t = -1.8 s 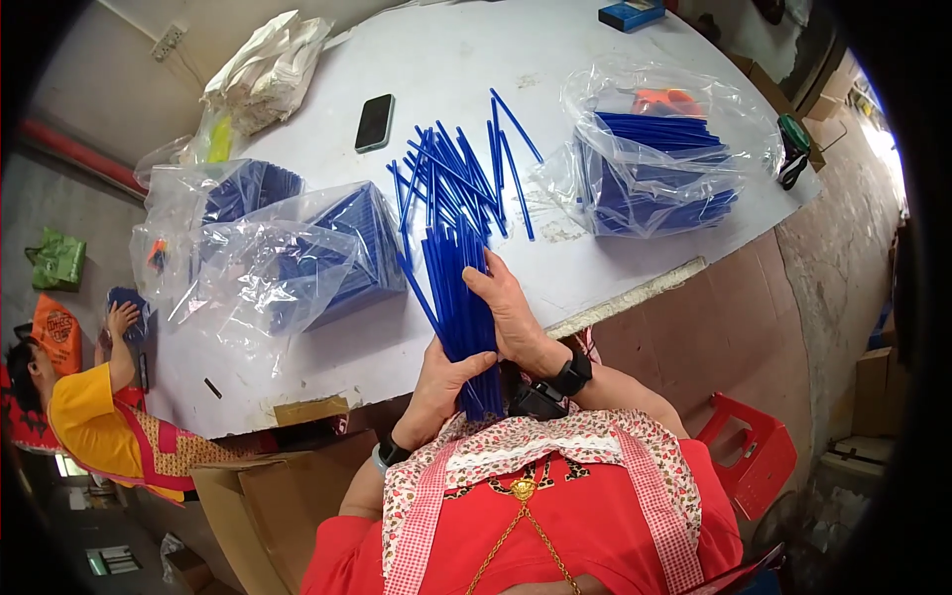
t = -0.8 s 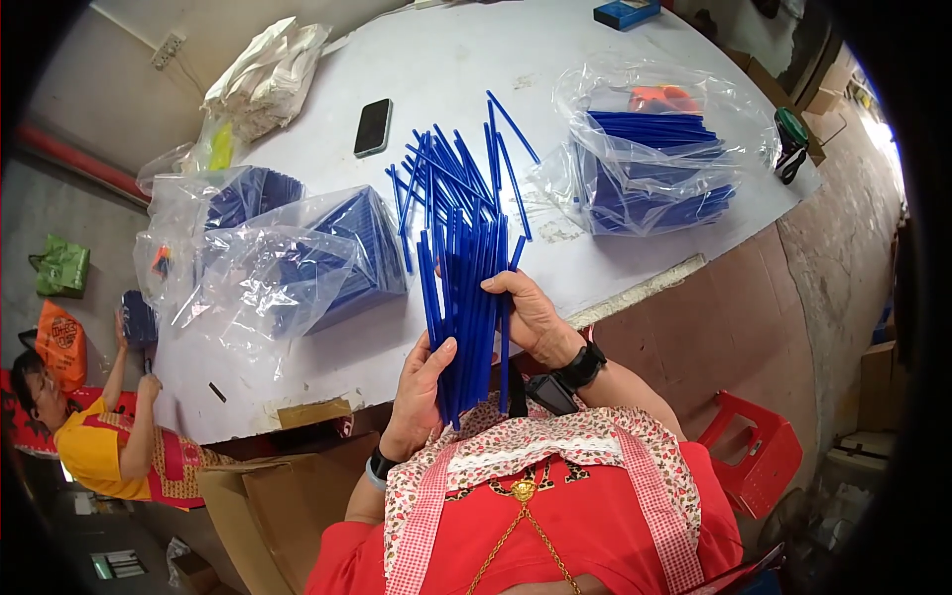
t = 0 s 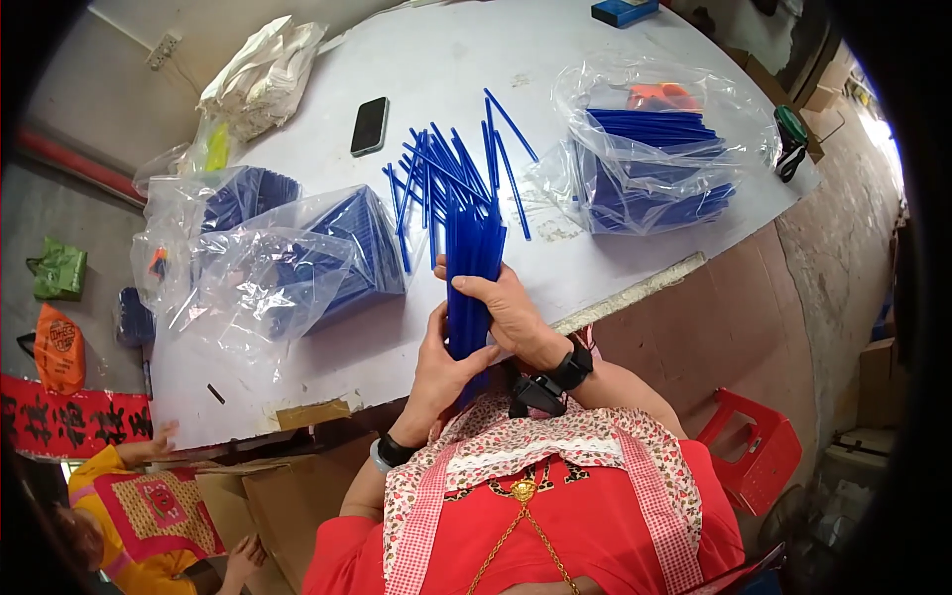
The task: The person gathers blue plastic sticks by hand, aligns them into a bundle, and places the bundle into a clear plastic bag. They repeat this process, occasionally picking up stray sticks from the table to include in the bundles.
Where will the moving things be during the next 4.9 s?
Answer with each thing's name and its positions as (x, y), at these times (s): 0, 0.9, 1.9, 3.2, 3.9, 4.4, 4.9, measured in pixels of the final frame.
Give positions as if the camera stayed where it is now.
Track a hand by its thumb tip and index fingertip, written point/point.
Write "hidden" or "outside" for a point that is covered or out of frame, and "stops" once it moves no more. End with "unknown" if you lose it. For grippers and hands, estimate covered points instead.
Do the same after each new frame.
bundle of blue plastic sticks: hidden hidden hidden hidden hidden (192, 229) (480, 344)
left hand: (485, 340)/(462, 307) (442, 332)/(453, 316) (493, 354)/(480, 325) (236, 274)/(236, 274) (324, 243)/(326, 214) (183, 250)/(171, 222) (500, 366)/(508, 334)
right hand: (460, 275)/(455, 254) (485, 279)/(453, 266) (461, 276)/(453, 255) (561, 325)/(550, 313) (545, 332)/(537, 319) (536, 336)/(525, 325) (513, 267)/(463, 283)

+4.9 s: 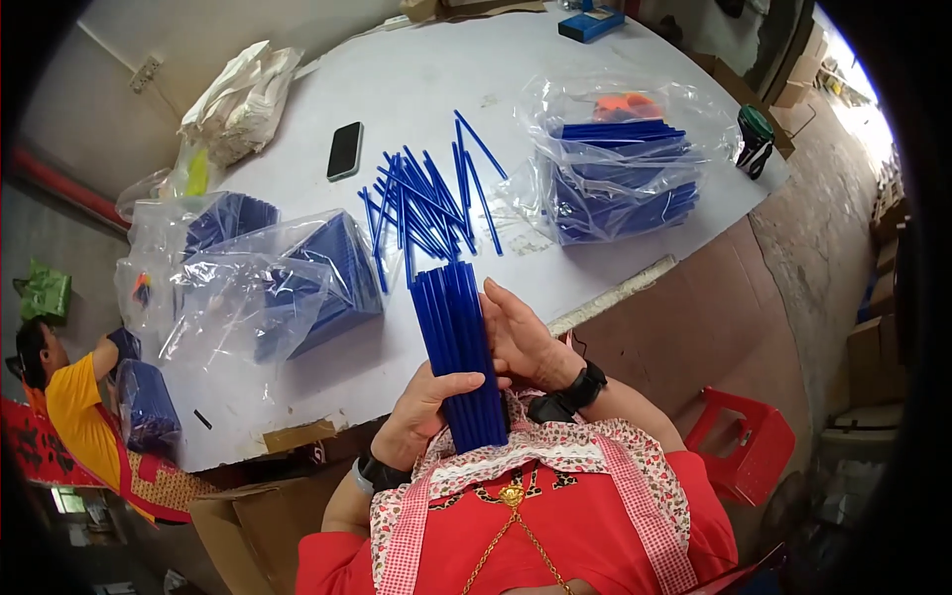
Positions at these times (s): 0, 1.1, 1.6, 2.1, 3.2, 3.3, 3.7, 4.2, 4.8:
bundle of blue plastic sticks: (460, 357) (454, 343) (456, 341) (457, 339) (454, 337) (453, 339) (450, 346) (449, 346) (455, 329)
left hand: (480, 377)/(487, 346) (439, 353)/(453, 330) (429, 342)/(449, 331) (409, 330)/(436, 319) (459, 348)/(454, 320) (455, 346)/(451, 319) (439, 349)/(442, 327) (430, 356)/(438, 333) (480, 351)/(450, 306)
right hand: (488, 281)/(440, 299) (492, 260)/(450, 270) (492, 258)/(451, 270) (494, 253)/(445, 271) (458, 301)/(441, 288) (458, 300)/(443, 287) (468, 298)/(453, 290) (472, 297)/(456, 294) (436, 305)/(439, 276)

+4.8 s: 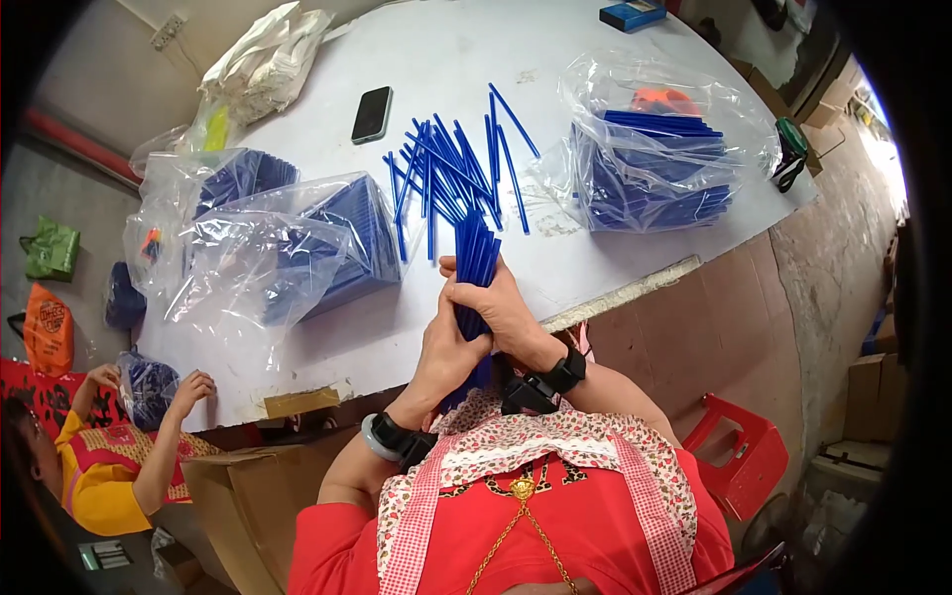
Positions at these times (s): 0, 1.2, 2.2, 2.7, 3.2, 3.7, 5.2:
bundle of blue plastic sticks: (472, 306) (465, 320) stops
left hand: (495, 331)/(467, 281) (452, 339)/(448, 302) (450, 338)/(443, 301) (456, 337)/(454, 310) (472, 351)/(473, 330) (472, 350)/(476, 326) (464, 346)/(461, 326)
right hand: (455, 280)/(459, 250) (490, 271)/(459, 246) (504, 265)/(458, 239) (500, 268)/(459, 241) (493, 271)/(455, 245) (481, 274)/(452, 250) (495, 288)/(470, 248)

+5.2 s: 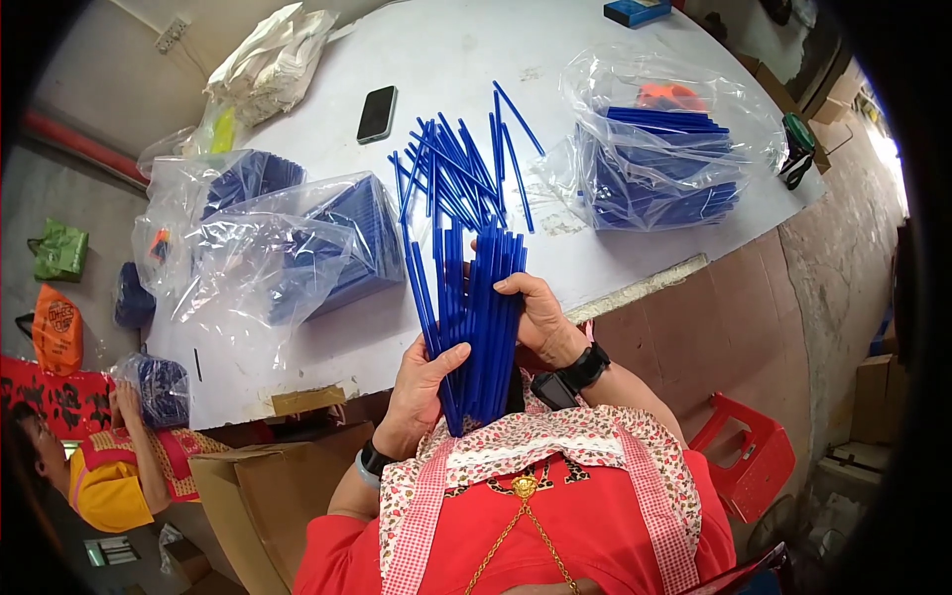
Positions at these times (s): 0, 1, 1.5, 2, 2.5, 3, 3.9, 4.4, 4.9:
bundle of blue plastic sticks: (470, 324) (461, 359) (444, 292) (441, 299) (443, 309) (461, 336) (440, 294) stops
left hand: (467, 345)/(464, 324) (468, 385)/(479, 366) (471, 346)/(471, 319) (469, 356)/(468, 334) (470, 367)/(472, 340) (490, 400)/(500, 372) (455, 334)/(459, 311) stops
right hand: (498, 286)/(474, 246) (476, 345)/(445, 312) (437, 317)/(426, 280) (450, 269)/(436, 241) (459, 260)/(441, 235) (487, 225)/(470, 197) (468, 271)/(442, 256) (475, 270)/(447, 252) (478, 271)/(448, 251)

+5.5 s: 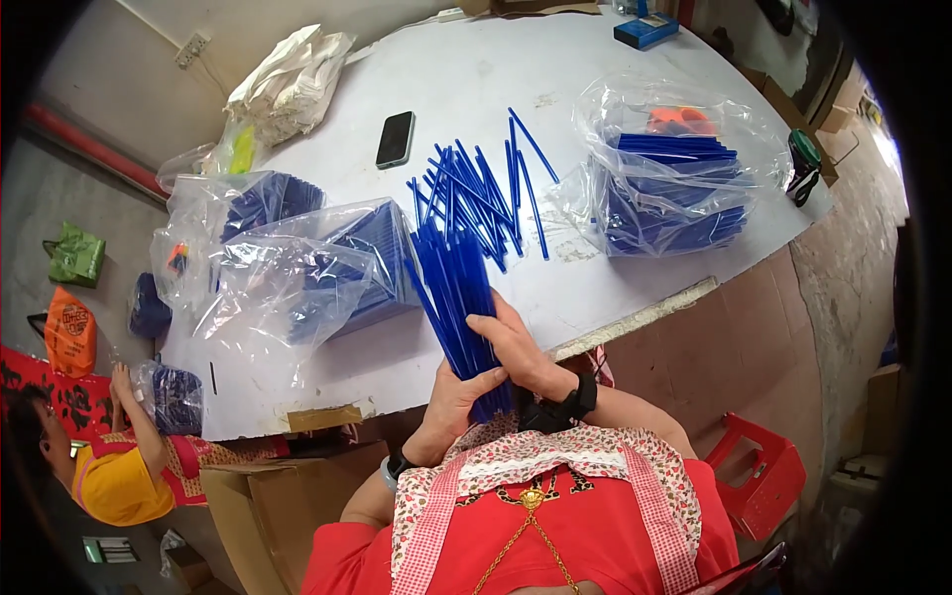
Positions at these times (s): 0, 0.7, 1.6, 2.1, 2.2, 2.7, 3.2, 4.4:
bundle of blue plastic sticks: (464, 320) (581, 366) (636, 432) (635, 448) (702, 414) (643, 375) (624, 343) (798, 517)
left hand: (494, 364)/(489, 339) (576, 445)/(587, 414) (562, 410)/(570, 401) (584, 405)/(588, 390) (591, 425)/(592, 406) (563, 438)/(560, 421) (609, 407)/(608, 387) (790, 505)/(774, 505)
right hand: (479, 314)/(462, 289) (565, 427)/(557, 394) (626, 443)/(641, 422) (647, 445)/(655, 433) (666, 436)/(677, 422) (700, 357)/(716, 314) (739, 304)/(731, 289) (807, 533)/(808, 530)

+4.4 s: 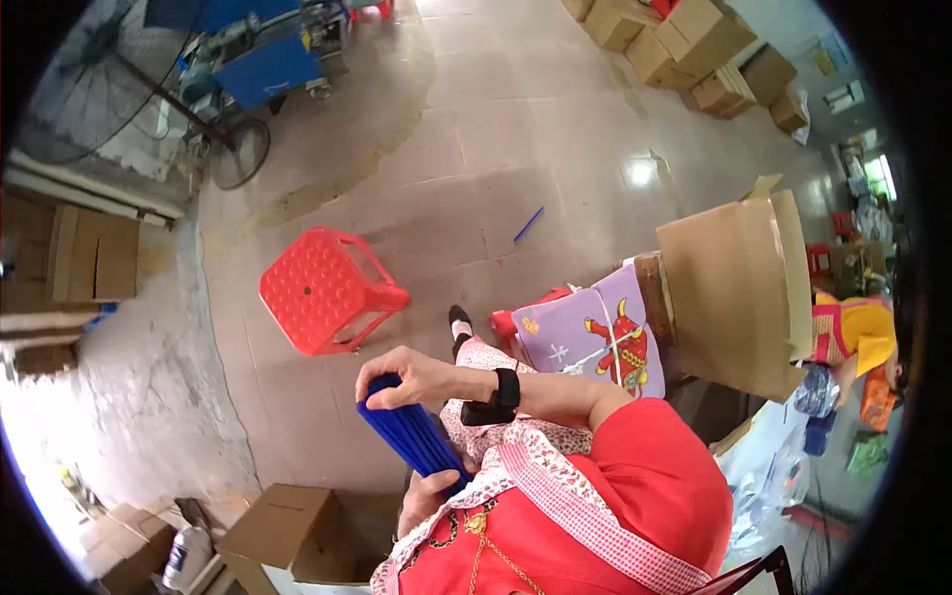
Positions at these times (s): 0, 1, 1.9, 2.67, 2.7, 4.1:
bundle of blue plastic sticks: (415, 436) (554, 249) (502, 232) (536, 232) (540, 242) (643, 586)
single blue plastic stick: (528, 225) (528, 225) (508, 213) (542, 192) (550, 200) (648, 569)
left hand: (460, 473)/(458, 449) (455, 181)/(456, 183) (362, 210)/(357, 216) (487, 169)/(488, 180) (495, 173)/(496, 184) (627, 581)/(615, 578)
right hand: (382, 409)/(351, 382) (574, 230)/(580, 237) (504, 213)/(515, 210) (526, 203)/(548, 201) (532, 211)/(557, 210) outside

